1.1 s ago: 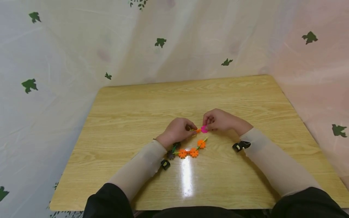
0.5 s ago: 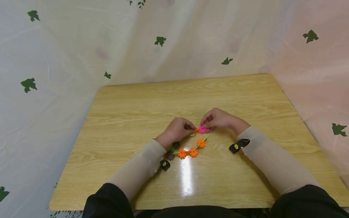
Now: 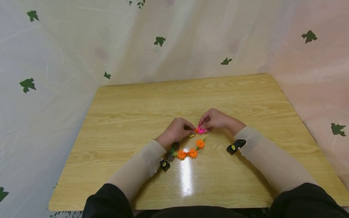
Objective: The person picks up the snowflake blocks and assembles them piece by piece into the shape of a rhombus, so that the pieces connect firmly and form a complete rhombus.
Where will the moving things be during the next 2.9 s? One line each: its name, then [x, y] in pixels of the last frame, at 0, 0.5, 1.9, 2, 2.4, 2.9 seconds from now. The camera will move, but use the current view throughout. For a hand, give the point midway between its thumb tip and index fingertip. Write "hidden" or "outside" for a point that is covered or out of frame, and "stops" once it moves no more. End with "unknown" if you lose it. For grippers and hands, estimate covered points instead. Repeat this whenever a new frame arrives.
multicolored snowflake block chain: [187, 148] [189, 148] [198, 148] [198, 147] stops
pink snowflake block: [201, 130] [197, 127] [190, 126] stops
left hand: [196, 132] [194, 131] [190, 124] stops

